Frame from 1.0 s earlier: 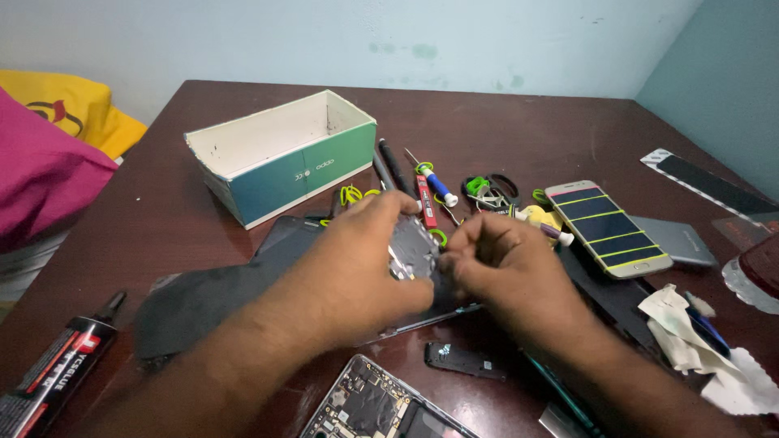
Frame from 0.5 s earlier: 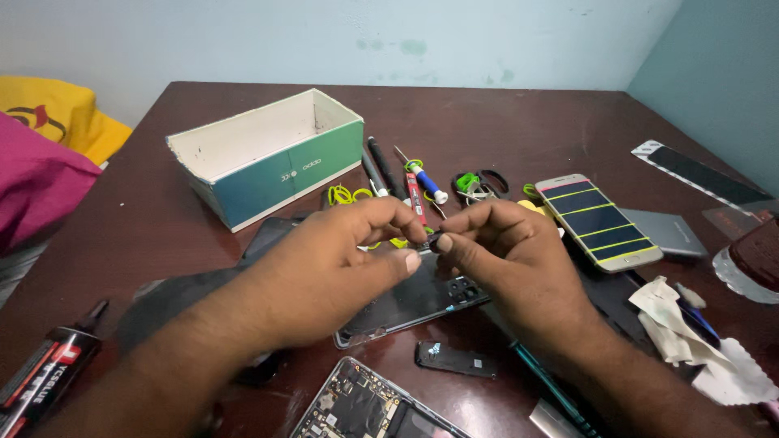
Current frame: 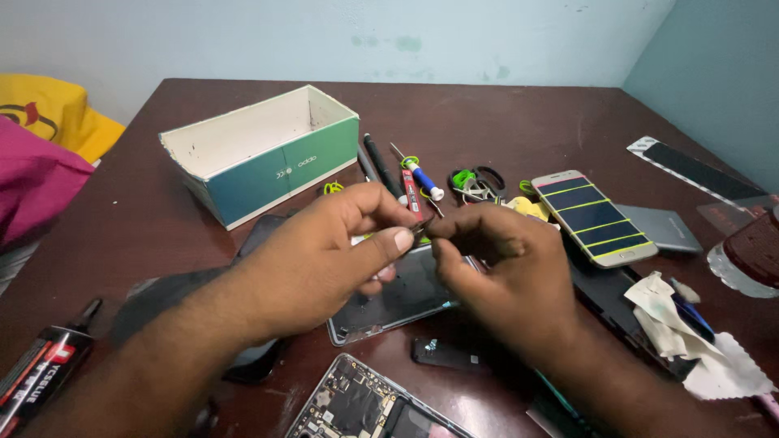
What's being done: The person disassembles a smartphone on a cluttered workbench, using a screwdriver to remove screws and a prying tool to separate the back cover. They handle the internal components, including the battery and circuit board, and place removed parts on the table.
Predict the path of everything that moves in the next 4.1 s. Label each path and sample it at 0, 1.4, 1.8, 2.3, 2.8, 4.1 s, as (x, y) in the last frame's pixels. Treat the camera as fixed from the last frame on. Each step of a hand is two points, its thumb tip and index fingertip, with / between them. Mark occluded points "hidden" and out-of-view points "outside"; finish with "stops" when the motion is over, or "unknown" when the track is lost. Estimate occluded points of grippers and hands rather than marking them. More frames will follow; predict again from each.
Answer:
black motherboard cover plate: (417, 227) (346, 208) (349, 207) (352, 211) (357, 206) (366, 218)
small black speaker module: (450, 354) (456, 298) (443, 279) (422, 273) (402, 276) (426, 275)
left hand: (404, 240)/(415, 228) (321, 173)/(367, 177) (319, 176)/(365, 173) (323, 172)/(368, 173) (327, 172)/(367, 172) (367, 248)/(347, 173)
right hand: (438, 250)/(436, 232) (462, 337)/(477, 315) (447, 313)/(461, 288) (421, 304)/(438, 284) (410, 306)/(421, 284) (442, 274)/(445, 271)

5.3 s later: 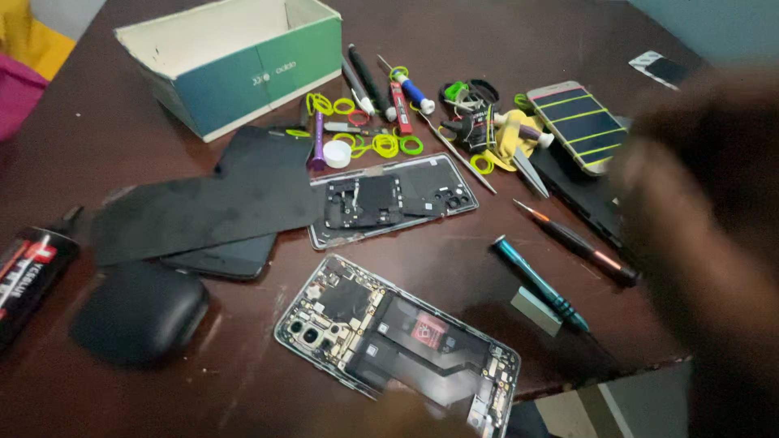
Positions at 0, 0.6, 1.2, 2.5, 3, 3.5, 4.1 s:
opened smartphone with exposed battery: (399, 343) (432, 370) outside outside outside outside outside
left hand: (412, 377)/(435, 309) outside/(468, 417) outside outside outside outside outside/(440, 433)
right hand: (585, 245)/(622, 165) outside/(525, 331) outside outside outside outside outside/(503, 430)

